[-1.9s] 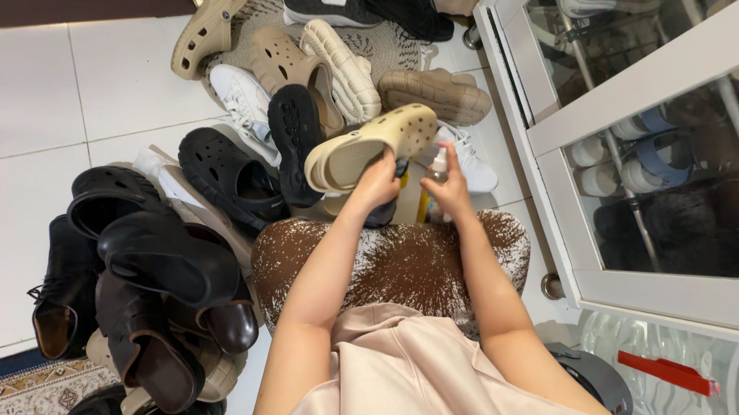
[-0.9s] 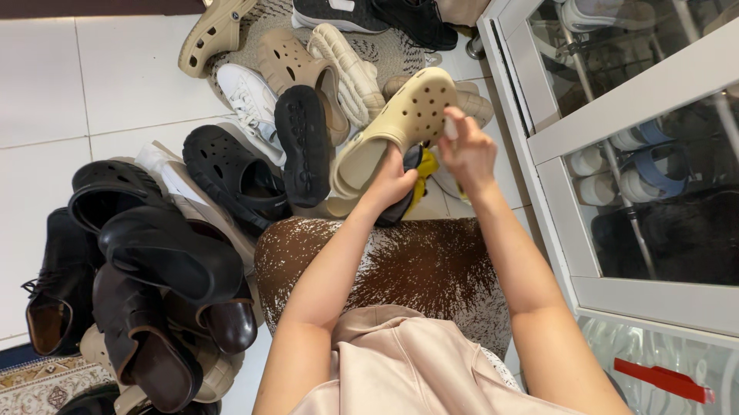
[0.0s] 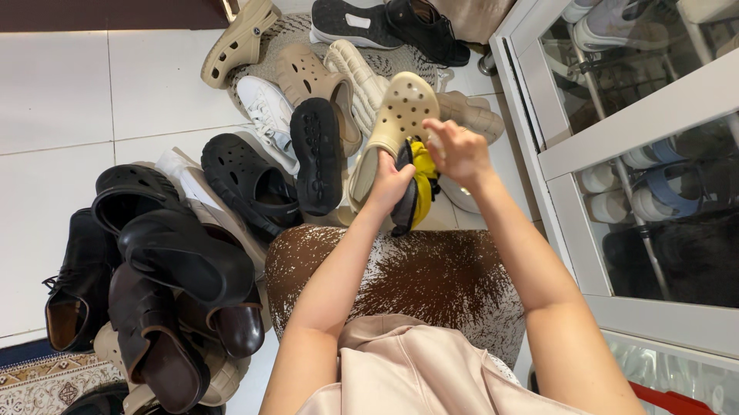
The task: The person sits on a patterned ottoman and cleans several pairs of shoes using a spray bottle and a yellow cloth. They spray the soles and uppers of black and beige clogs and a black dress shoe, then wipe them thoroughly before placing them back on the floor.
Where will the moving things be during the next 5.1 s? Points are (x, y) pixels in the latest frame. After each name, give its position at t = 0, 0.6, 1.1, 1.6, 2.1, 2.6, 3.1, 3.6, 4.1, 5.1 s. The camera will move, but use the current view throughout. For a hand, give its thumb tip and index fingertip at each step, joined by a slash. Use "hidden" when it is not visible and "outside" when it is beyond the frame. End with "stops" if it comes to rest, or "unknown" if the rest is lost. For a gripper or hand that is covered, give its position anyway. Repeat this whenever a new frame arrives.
cream clog: (394, 133) (370, 117) (391, 135) (360, 119) (386, 115) (354, 146) (345, 138) (355, 133) (356, 126) (373, 123)
small spray bottle: (453, 184) hidden hidden (414, 192) stops
yellow and grey cloth: (416, 184) (400, 164) (441, 85) (446, 102) (339, 153) (361, 112) (381, 90) (384, 97) (413, 136) (388, 191)
left hand: (413, 165)/(394, 131) (392, 152)/(373, 125) (408, 159)/(403, 140) (373, 137)/(375, 126) (402, 160)/(401, 152) (399, 139)/(388, 133) (375, 155)/(365, 126) (351, 133)/(342, 125) (328, 126)/(352, 119) (340, 139)/(371, 136)
right hand: (433, 141)/(431, 121) (428, 165)/(438, 145) (438, 84)/(449, 63) (461, 111)/(468, 84) (351, 185)/(345, 166) (362, 125)/(365, 107) (377, 138)/(377, 119) (379, 107)/(396, 72) (400, 171)/(403, 144) (358, 205)/(355, 185)

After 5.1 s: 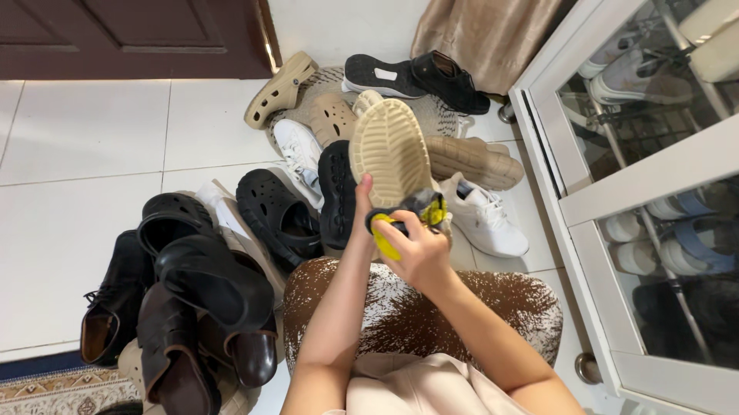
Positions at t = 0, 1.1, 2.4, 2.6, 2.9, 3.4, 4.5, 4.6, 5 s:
cream clog: (393, 161) (373, 153) (394, 156) (388, 158) (393, 132) (377, 156) (399, 143) (410, 164) (349, 140)
yellow and grey cloth: (406, 224) (388, 180) (464, 180) (442, 202) (406, 183) (424, 252) (482, 123) (429, 88) (393, 207)
left hand: (362, 175)/(391, 173) (354, 172)/(375, 165) (400, 175)/(381, 168) (374, 170)/(370, 162) (403, 176)/(380, 151) (352, 169)/(368, 156) (431, 199)/(389, 145) (440, 209)/(390, 153) (366, 184)/(330, 154)
right hand: (377, 236)/(376, 218) (380, 186)/(376, 163) (462, 168)/(466, 159) (436, 201)/(452, 185) (396, 172)/(404, 158) (423, 257)/(433, 241) (481, 135)/(505, 101) (416, 110)/(427, 61) (396, 223)/(395, 214)

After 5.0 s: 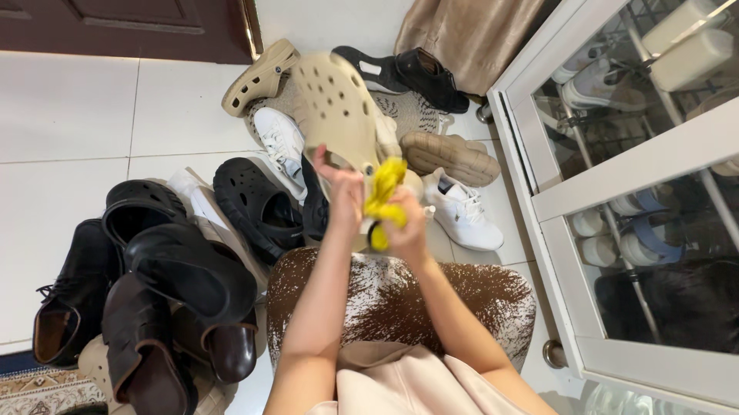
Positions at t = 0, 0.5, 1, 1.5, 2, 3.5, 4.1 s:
cream clog: (343, 129) (388, 154) (382, 179) (373, 186) (395, 170) (383, 187) (392, 190)
small spray bottle: (427, 218) (427, 218) (427, 218) (427, 218) (427, 218) (451, 202) (437, 220)
yellow and grey cloth: (385, 198) (461, 180) (456, 144) (453, 131) (479, 166) (429, 216) (429, 216)
left hand: (359, 175)/(323, 143) (354, 175)/(372, 174) (425, 205)/(424, 209) (426, 202)/(424, 202) (407, 180)/(411, 178) (392, 172)/(378, 162) (372, 171)/(378, 164)
right hand: (386, 215)/(386, 205) (491, 177)/(498, 168) (456, 128)/(454, 113) (449, 125)/(454, 106) (479, 153)/(483, 141) (444, 202)/(451, 188) (424, 179)/(428, 162)

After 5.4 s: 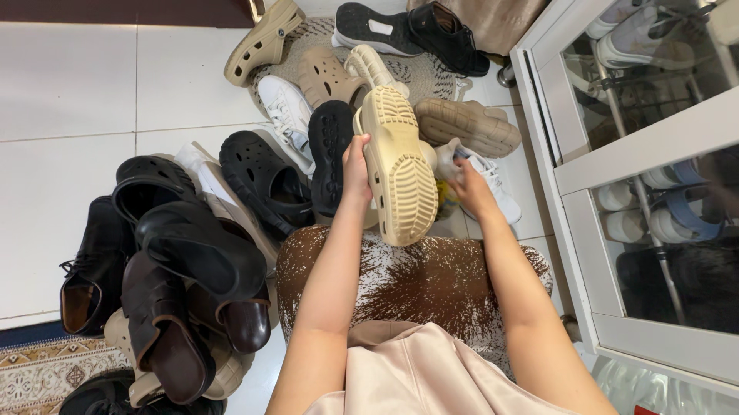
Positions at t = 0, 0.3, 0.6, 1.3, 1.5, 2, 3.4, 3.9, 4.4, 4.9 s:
cream clog: (396, 165) (390, 162) (385, 156) (395, 165) (410, 182) (383, 176) (423, 157) (366, 115) (386, 123) (366, 124)
small spray bottle: (447, 182) (467, 204) (467, 204) (467, 204) (467, 204) (467, 204) hidden hidden (444, 194) (444, 176)
yellow and grey cloth: (441, 198) (441, 198) (438, 184) (429, 185) (412, 167) (405, 181) (486, 124) (419, 220) stops
left hand: (364, 136)/(376, 135) (353, 134)/(368, 132) (352, 129)/(365, 127) (369, 133)/(380, 137) (387, 148)/(395, 145) (363, 140)/(376, 145) (384, 179)/(391, 134) (365, 138)/(333, 114) (382, 147)/(354, 116) (365, 144)/(335, 123)
right hand: (447, 179)/(454, 159) (467, 188)/(477, 180) (423, 204)/(421, 202) (418, 212)/(424, 179) (396, 185)/(376, 184) (403, 194)/(409, 163) (446, 155)/(476, 143) (434, 196)/(449, 160) (452, 209)/(466, 179) (431, 184)/(440, 154)

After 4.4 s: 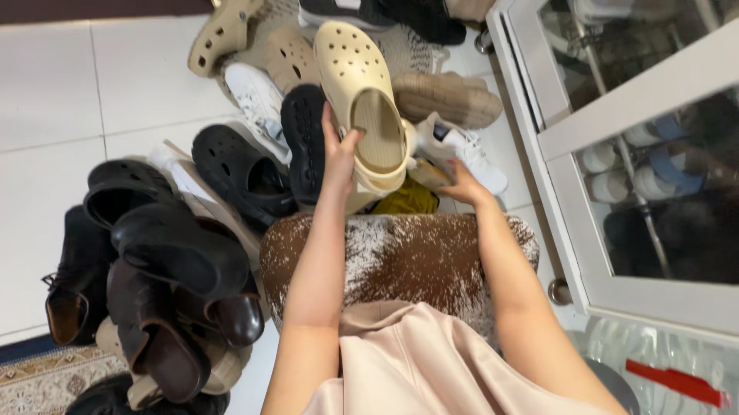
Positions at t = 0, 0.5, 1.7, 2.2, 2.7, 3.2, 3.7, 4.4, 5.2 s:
cream clog: (360, 106) (340, 110) (374, 115) (401, 129) (378, 120) (366, 113) (369, 108) (385, 82) (387, 91)
small spray bottle: (430, 174) (426, 156) (428, 190) (452, 207) (463, 173) (452, 213) stops
yellow and grey cloth: (404, 201) (404, 201) (404, 201) (404, 201) (404, 201) (403, 198) (457, 164) (424, 132) (402, 178)
left hand: (358, 132)/(327, 102) (340, 130)/(308, 111) (383, 139)/(346, 106) (402, 149)/(374, 118) (378, 141)/(353, 119) (361, 128)/(341, 109) (375, 132)/(342, 105) (385, 139)/(365, 96) (373, 141)/(368, 106)
right hand: (439, 188)/(451, 156) (414, 165)/(421, 134) (420, 150)/(414, 124) (450, 160)/(453, 138) (461, 140)/(470, 120) (412, 209)/(399, 188) (497, 149)/(490, 142) (383, 115)/(383, 91) (388, 132)/(382, 114)

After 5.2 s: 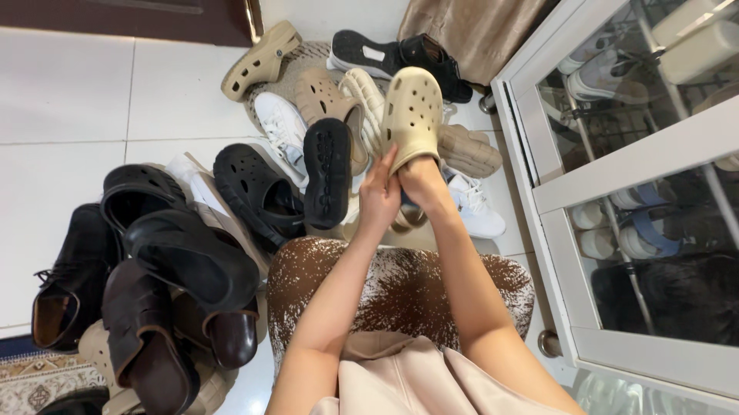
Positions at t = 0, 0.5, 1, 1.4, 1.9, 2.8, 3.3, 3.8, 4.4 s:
cream clog: (411, 127) (461, 144) (395, 133) (353, 136) (257, 173) (290, 176) stops
yellow and grey cloth: (411, 207) (472, 151) (409, 134) (431, 110) (342, 127) (483, 148) (495, 121) (485, 89) (521, 177)
tan chunky clog: (327, 100) (327, 100) (327, 100) (327, 100) (327, 100) (407, 123) (442, 187) (439, 165) (426, 145)
left hand: (390, 170)/(389, 138) (415, 191)/(425, 164) (373, 180)/(380, 149) (326, 166)/(319, 141) (288, 162)/(257, 137) (406, 183)/(363, 129) (426, 223)/(413, 164) (421, 206)/(404, 158) (403, 197)/(390, 148)
right hand: (401, 166)/(397, 148) (467, 168)/(494, 140) (417, 154)/(436, 124) (449, 104)/(441, 94) (342, 103)/(332, 107) (516, 117)/(525, 101) (489, 111)/(510, 80) (487, 74)/(495, 55) (537, 167)/(542, 152)

